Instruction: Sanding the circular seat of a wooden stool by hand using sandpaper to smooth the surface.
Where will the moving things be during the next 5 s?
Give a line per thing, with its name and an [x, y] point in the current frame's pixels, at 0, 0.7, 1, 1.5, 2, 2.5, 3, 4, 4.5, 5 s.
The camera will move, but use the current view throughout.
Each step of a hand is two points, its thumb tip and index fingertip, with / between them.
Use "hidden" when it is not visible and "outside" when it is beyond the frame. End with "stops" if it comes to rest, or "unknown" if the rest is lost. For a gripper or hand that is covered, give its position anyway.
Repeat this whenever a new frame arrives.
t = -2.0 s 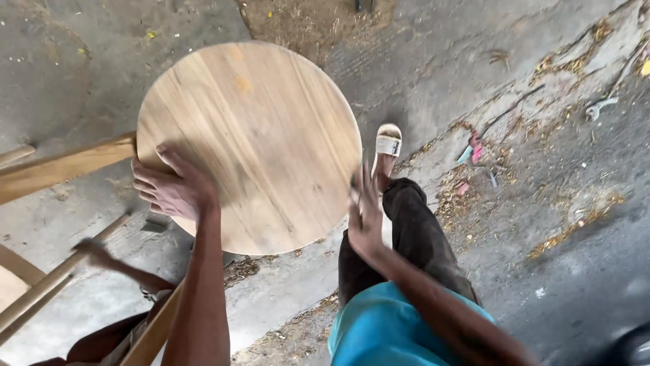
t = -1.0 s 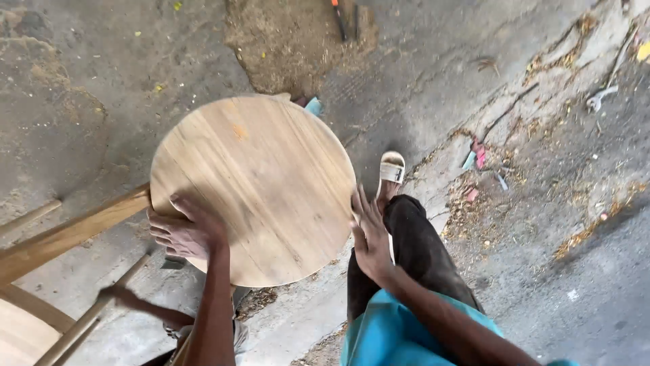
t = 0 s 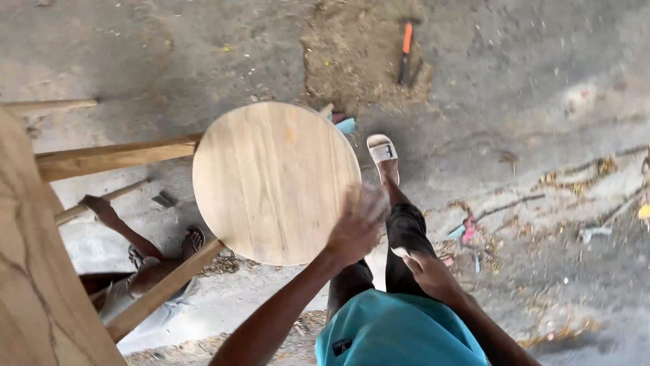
small piece of sandpaper: [401, 253] [498, 188] [454, 166] [380, 223] [314, 242] [271, 267] [235, 249] [266, 276] [284, 275] [307, 270]
left hand: [370, 222]/[376, 197] [254, 185]/[222, 177] [324, 241]/[296, 260] [262, 257]/[249, 262] [290, 307]/[276, 300] [275, 259]/[253, 265] [256, 246]/[229, 255] [284, 272]/[253, 276] [296, 270]/[270, 278] [302, 265]/[290, 264]
right hand: [405, 257]/[407, 257] [507, 186]/[503, 187] [461, 167]/[457, 158] [387, 224]/[386, 209] [311, 255]/[310, 238] [327, 253]/[280, 193] [299, 280]/[313, 229] [327, 253]/[276, 190] [319, 223]/[272, 209] [318, 221]/[278, 209]

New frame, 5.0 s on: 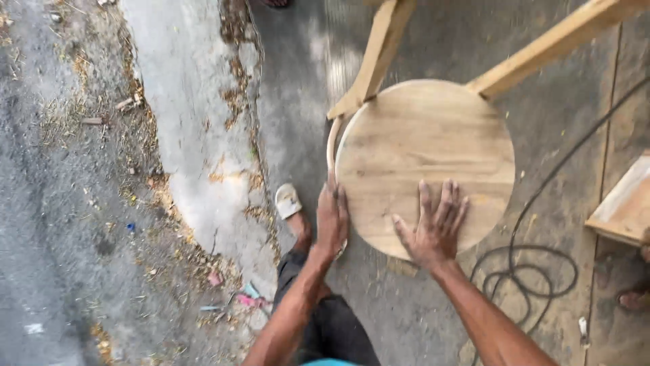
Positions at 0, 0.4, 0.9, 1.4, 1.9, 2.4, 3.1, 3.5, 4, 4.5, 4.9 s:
small piece of sandpaper: [334, 189] [344, 175] [344, 149] [344, 185] [354, 132] [345, 137] [347, 144] [348, 144] [369, 111] [387, 201] [472, 74]
left hand: [345, 186]/[339, 168] [349, 184]/[339, 160] [351, 177]/[340, 153] [353, 197]/[346, 172] [357, 140]/[356, 115] [346, 155]/[342, 133] [350, 153]/[340, 129] [354, 152]/[345, 133] [362, 130]/[365, 104] [376, 188]/[368, 181] [395, 151]/[397, 149]
right hand: [394, 211]/[422, 176] [397, 210]/[424, 173] [397, 208]/[425, 174] [396, 207]/[425, 173] [398, 206]/[424, 172] [398, 204]/[425, 170] [398, 202]/[428, 170] [397, 204]/[427, 172] [397, 207]/[425, 173] [407, 198]/[419, 177] [465, 97]/[468, 72]

